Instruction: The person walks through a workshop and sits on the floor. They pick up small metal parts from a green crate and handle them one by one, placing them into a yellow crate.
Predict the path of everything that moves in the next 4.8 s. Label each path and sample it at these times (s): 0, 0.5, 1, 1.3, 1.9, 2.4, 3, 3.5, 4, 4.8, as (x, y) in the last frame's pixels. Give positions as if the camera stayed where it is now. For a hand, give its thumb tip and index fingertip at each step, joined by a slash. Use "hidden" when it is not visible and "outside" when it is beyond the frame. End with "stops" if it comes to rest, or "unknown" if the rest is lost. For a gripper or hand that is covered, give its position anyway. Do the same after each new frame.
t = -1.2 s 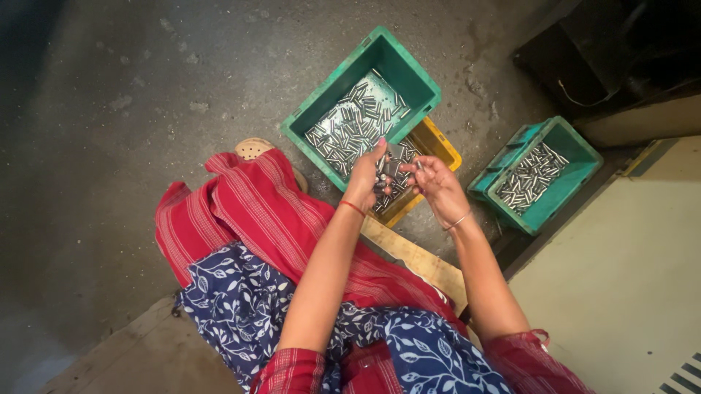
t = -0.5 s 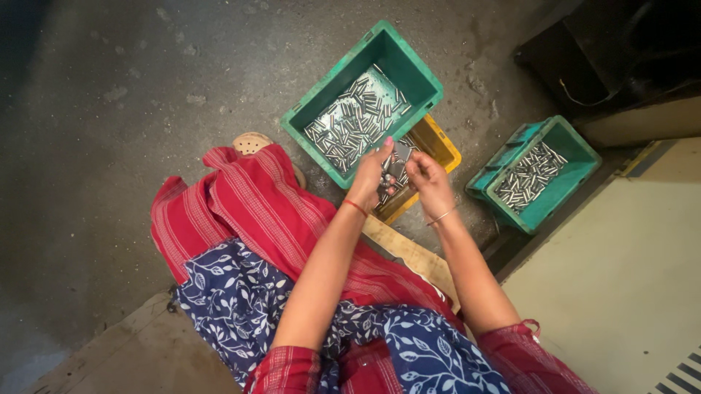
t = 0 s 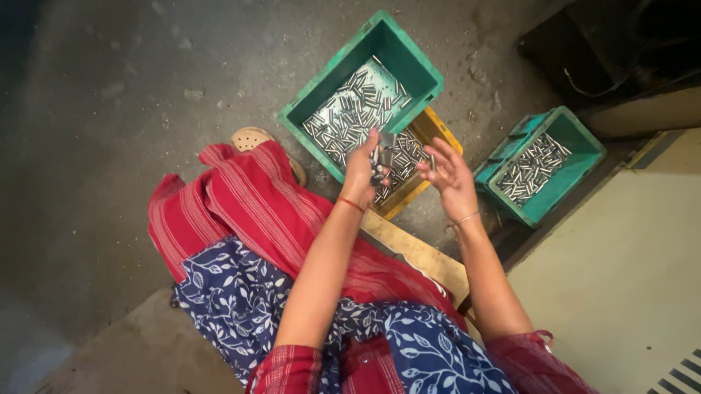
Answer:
handful of metal pins: (378, 170) (384, 171) (369, 153) (366, 149) (382, 163) (372, 157) (365, 158) (382, 168) (369, 156) (372, 159)
flat dark metal gauge: (386, 148) (395, 150) (368, 131) (365, 128) (391, 144) (380, 138) (370, 141) (397, 149) (369, 134) (378, 140)
small steel pin: (432, 162) (404, 155) hidden hidden hidden hidden hidden hidden hidden hidden
small steel pin: hidden hidden hidden (377, 161) (397, 143) hidden hidden hidden hidden hidden
left hand: (371, 128)/(381, 149) (384, 132)/(388, 152) (351, 125)/(367, 137) (349, 126)/(366, 138) (378, 130)/(387, 148) (365, 124)/(375, 141) (355, 130)/(365, 148) (386, 134)/(391, 153) (354, 129)/(376, 137) (364, 128)/(373, 144)
right hand: (426, 175)/(434, 142) (409, 164)/(413, 152) (413, 175)/(420, 160) (378, 169)/(387, 160) (405, 148)/(401, 140) (410, 159)/(407, 150) (395, 162)/(395, 153) (402, 157)/(399, 149) (387, 170)/(397, 157) (406, 152)/(404, 143)

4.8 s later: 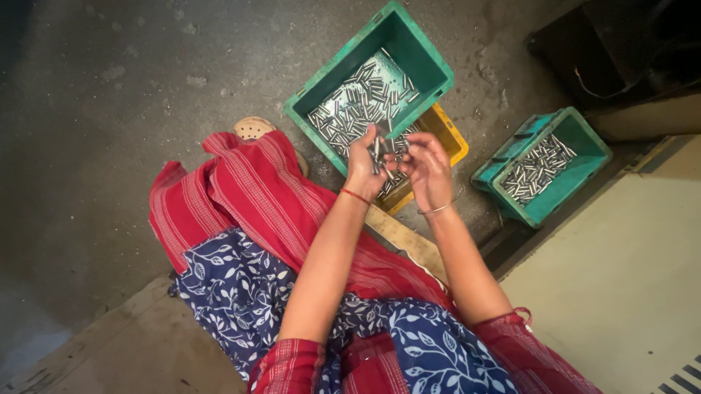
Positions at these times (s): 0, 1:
right hand: (413, 147)/(410, 138) (401, 163)/(404, 159)

